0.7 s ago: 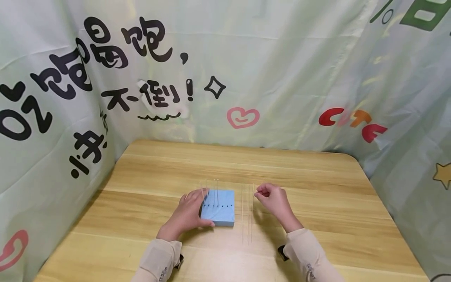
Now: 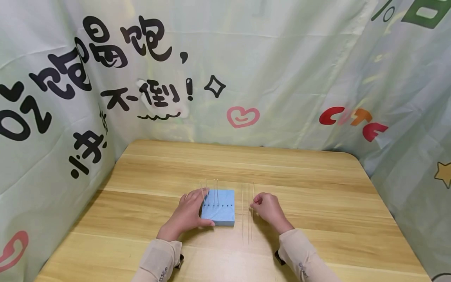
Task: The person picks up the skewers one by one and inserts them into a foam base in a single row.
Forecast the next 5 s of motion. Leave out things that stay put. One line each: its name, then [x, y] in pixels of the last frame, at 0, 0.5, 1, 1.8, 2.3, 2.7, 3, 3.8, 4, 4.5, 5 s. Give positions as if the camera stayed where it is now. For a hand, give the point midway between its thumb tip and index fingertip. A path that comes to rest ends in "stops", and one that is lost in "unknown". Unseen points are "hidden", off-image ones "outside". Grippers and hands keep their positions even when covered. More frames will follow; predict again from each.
thin bamboo skewer: [253, 209] [254, 210] [258, 207] [261, 198] [261, 186] [252, 185] [242, 183] [227, 185] [226, 186] [223, 192] [223, 192]
right hand: [256, 207] [261, 208] [266, 209] [265, 198] [265, 184] [256, 182] [245, 184] [229, 188] [227, 190] [225, 197] [226, 198]

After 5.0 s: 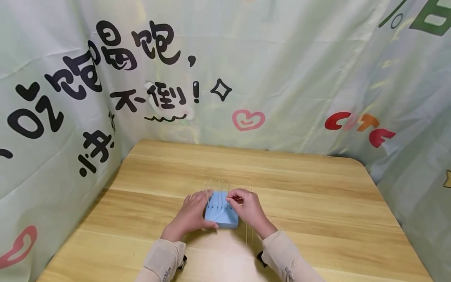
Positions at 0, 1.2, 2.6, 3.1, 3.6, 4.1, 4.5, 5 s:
thin bamboo skewer: [252, 219] [253, 218] [260, 218] [264, 218] [262, 199] [257, 187] [244, 186] [236, 188]
right hand: [230, 200] [257, 203] [266, 215] [267, 213] [266, 193] [261, 186] [247, 186] [238, 189]

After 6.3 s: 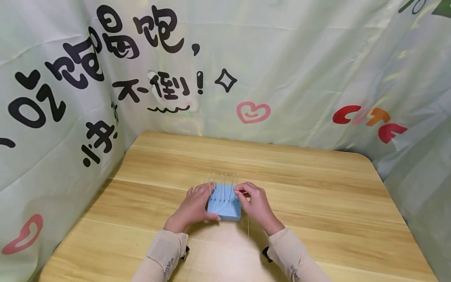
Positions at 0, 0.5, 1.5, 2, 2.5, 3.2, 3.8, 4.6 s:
thin bamboo skewer: [248, 209] [248, 209] [248, 210] [248, 210] [257, 211] [263, 213] [264, 185] [248, 181]
right hand: [238, 193] [245, 190] [250, 200] [250, 204] [261, 209] [266, 207] [267, 185] [252, 180]

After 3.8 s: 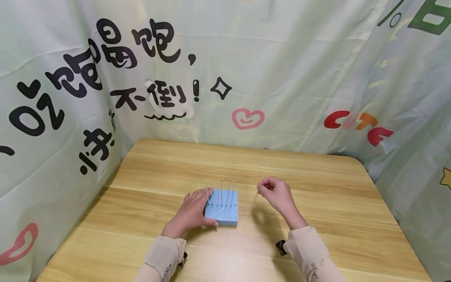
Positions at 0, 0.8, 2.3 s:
thin bamboo skewer: [259, 188] [244, 184] [237, 192]
right hand: [263, 188] [248, 183] [239, 195]

